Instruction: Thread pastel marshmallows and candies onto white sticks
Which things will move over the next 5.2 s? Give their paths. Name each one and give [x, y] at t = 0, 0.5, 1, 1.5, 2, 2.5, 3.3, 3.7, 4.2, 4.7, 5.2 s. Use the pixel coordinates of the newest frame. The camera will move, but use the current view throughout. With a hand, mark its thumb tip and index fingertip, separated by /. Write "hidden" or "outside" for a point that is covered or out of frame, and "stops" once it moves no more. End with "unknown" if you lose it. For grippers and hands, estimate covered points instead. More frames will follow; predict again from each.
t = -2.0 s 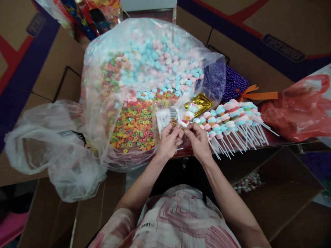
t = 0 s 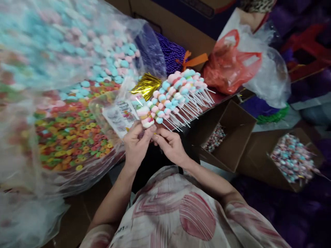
wrapped marshmallow skewer: [146, 118] [228, 125] hidden hidden hidden hidden hidden hidden hidden hidden hidden
clear printed candy wrapper: hidden [133, 123] [131, 118] [137, 121] [138, 123] [139, 119] [132, 111] [131, 112] [132, 114] [131, 116] [131, 117]
pastel marshmallow skewer: hidden hidden hidden hidden hidden [160, 109] [159, 114] [158, 118] [154, 119] [150, 121] [149, 121]
left hand: [154, 127]/[154, 128] [133, 120]/[133, 120] [134, 116]/[128, 122] [141, 114]/[137, 121] [133, 116]/[132, 124] [128, 112]/[128, 120] [116, 105]/[121, 113] [115, 104]/[121, 114] [123, 105]/[125, 113] [125, 105]/[128, 114] [116, 109]/[123, 117]
right hand: [152, 135]/[155, 145] [199, 128]/[196, 126] [138, 118]/[139, 122] [146, 115]/[156, 128] [149, 118]/[154, 127] [164, 114]/[165, 122] [176, 123]/[173, 126] [176, 126]/[174, 128] [172, 125]/[170, 128] [167, 128]/[165, 131] [167, 128]/[166, 131]

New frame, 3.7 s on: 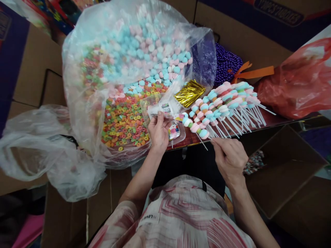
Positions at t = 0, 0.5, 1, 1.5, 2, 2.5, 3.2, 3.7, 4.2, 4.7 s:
pastel marshmallow skewer: [195, 127] [191, 128] [186, 128] [185, 128] [185, 127] [184, 128] [182, 125] [181, 125] stops
left hand: [162, 106]/[162, 116] [167, 108]/[166, 115] [169, 109]/[169, 117] [160, 110]/[163, 118] [158, 111]/[161, 119] [177, 118]/[174, 118] [182, 118]/[181, 121] [182, 118]/[183, 120] [181, 115]/[184, 118] [176, 114]/[176, 116]
right hand: [213, 141]/[210, 142] [208, 139]/[205, 141] [202, 141]/[199, 142] [202, 140]/[199, 142] [202, 140]/[200, 144] [197, 139]/[195, 140] [191, 136]/[189, 141] [189, 137]/[189, 144] [187, 136]/[187, 141] [186, 135]/[188, 143]

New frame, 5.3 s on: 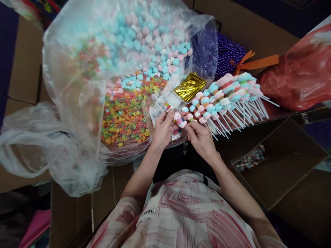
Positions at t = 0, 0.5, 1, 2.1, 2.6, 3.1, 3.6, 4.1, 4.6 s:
pastel marshmallow skewer: [176, 116] [176, 115] [175, 117] [172, 116] [170, 114] [174, 109] [167, 114] [172, 106] [174, 105]
left hand: [177, 106]/[177, 112] [174, 104]/[175, 114] [173, 106]/[175, 119] [167, 102]/[175, 110] [171, 105]/[175, 111] [170, 105]/[176, 112] [167, 103]/[168, 111] [179, 114]/[173, 114] [175, 115]/[174, 115]
right hand: [187, 126]/[187, 134] [187, 124]/[187, 131] [189, 126]/[188, 133] [181, 126]/[183, 135] [180, 129]/[180, 135] [182, 123]/[180, 128] [182, 127]/[175, 123] [181, 122]/[175, 115] [182, 121]/[178, 124]

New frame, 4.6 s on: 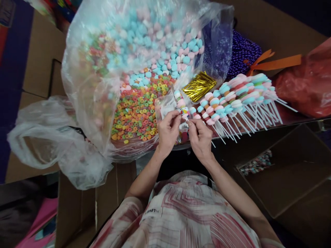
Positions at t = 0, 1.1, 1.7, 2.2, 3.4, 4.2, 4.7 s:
clear printed candy wrapper: [182, 105] [179, 109] [174, 108] [169, 108] [161, 104] [168, 97] [168, 90]
pastel marshmallow skewer: [182, 105] [179, 109] [174, 108] [169, 108] [161, 104] [168, 97] [168, 90]
left hand: [182, 116]/[182, 115] [178, 121]/[179, 124] [173, 109]/[179, 116] [180, 112]/[182, 115] [176, 113]/[177, 115] [169, 106]/[171, 115] [170, 101]/[169, 105]
right hand: [189, 123]/[185, 125] [189, 125]/[184, 126] [185, 123]/[180, 124] [183, 130]/[180, 136] [174, 123]/[176, 131] [186, 88]/[183, 89] [204, 68]/[201, 73]

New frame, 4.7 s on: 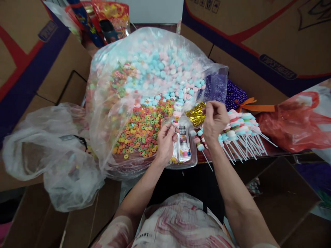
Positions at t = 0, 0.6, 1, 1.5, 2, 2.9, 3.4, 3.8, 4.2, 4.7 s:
clear printed candy wrapper: [177, 115] [195, 121] [196, 128] [195, 130] [190, 125] [208, 143] hidden hidden hidden hidden
pastel marshmallow skewer: [177, 115] [195, 121] [196, 128] [195, 130] [190, 125] [208, 143] hidden hidden hidden hidden
clear printed candy wrapper: hidden hidden hidden hidden hidden hidden [182, 143] [191, 149] stops
gold twist tie: [204, 107] [190, 133] [189, 142] [188, 140] [187, 136] hidden hidden hidden hidden hidden
left hand: [178, 125]/[175, 127] [192, 135]/[186, 134] [192, 137]/[185, 141] [191, 139]/[188, 139] [192, 137]/[185, 139] [215, 162]/[211, 168] [181, 142]/[181, 145] [194, 148]/[191, 151] [197, 148]/[190, 144] [192, 143]/[187, 147]
right hand: [208, 104]/[205, 107] [191, 135]/[192, 137] [190, 142]/[192, 144] [189, 140]/[191, 144] [190, 143]/[183, 142] [210, 171]/[206, 170] [263, 190]/[262, 191] [196, 155]/[196, 153] [197, 150]/[199, 158] [202, 151]/[202, 161]

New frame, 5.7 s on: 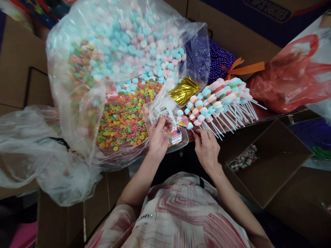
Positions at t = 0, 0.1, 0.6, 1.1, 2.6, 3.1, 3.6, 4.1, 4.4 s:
clear printed candy wrapper: [173, 121] [173, 119] [169, 111] [169, 113] [171, 118] [177, 119] [170, 116] [154, 108] [143, 102]
pastel marshmallow skewer: [185, 120] [185, 119] [197, 120] [195, 124] [181, 125] [178, 120] [168, 114] [152, 107] [141, 101]
left hand: [166, 112]/[164, 118] [164, 110]/[164, 117] [160, 108]/[161, 113] [163, 106]/[161, 112] [172, 111]/[170, 112] [181, 118]/[179, 118] [180, 119]/[180, 117] [168, 118]/[171, 121] [153, 114]/[154, 121]
right hand: [196, 134]/[194, 135] [194, 134]/[193, 135] [207, 139]/[203, 139] [210, 140]/[205, 139] [195, 138]/[193, 146] [189, 132]/[190, 141] [185, 135]/[186, 143] [170, 121]/[171, 133] [174, 106]/[177, 113]

